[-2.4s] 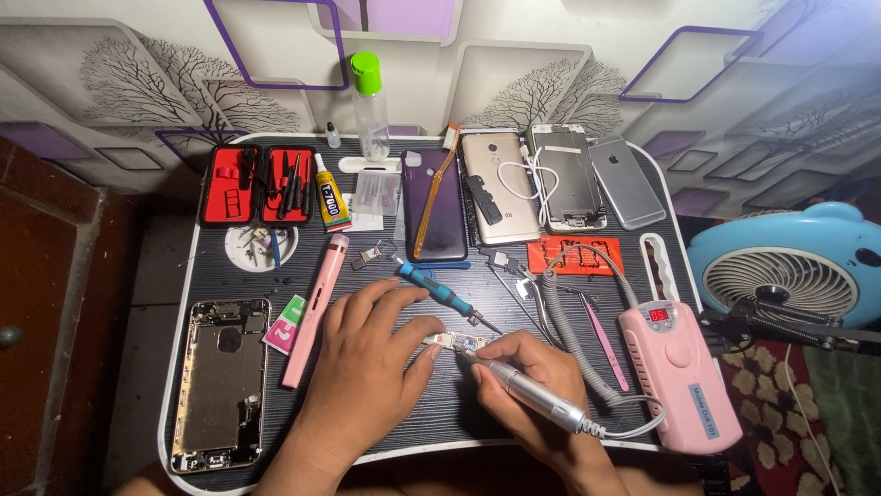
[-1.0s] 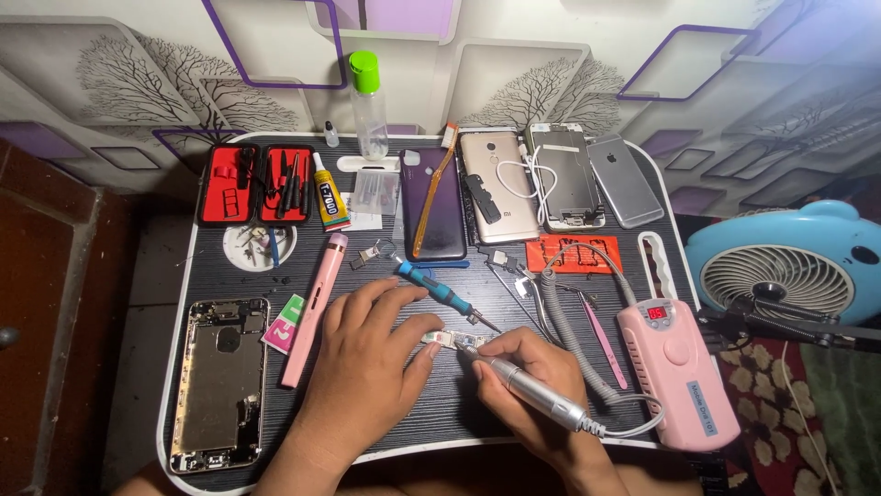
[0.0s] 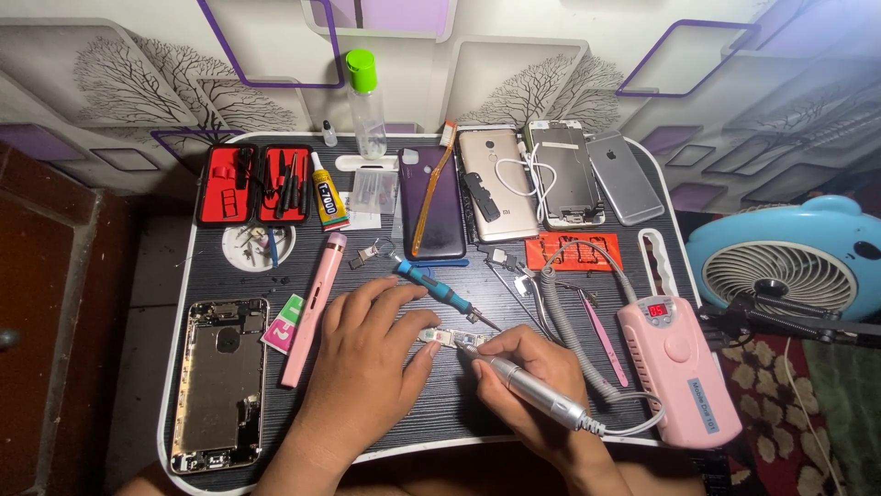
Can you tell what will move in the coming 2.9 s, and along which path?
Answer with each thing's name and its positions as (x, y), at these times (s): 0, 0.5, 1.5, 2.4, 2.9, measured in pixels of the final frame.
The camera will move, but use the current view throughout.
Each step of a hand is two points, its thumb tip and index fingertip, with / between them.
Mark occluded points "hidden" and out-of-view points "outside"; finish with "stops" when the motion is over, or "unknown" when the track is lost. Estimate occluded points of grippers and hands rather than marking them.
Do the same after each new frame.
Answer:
left hand: (435, 344)/(433, 323) (433, 346)/(433, 324) (429, 358)/(428, 338) (432, 359)/(436, 341) (436, 355)/(435, 335)

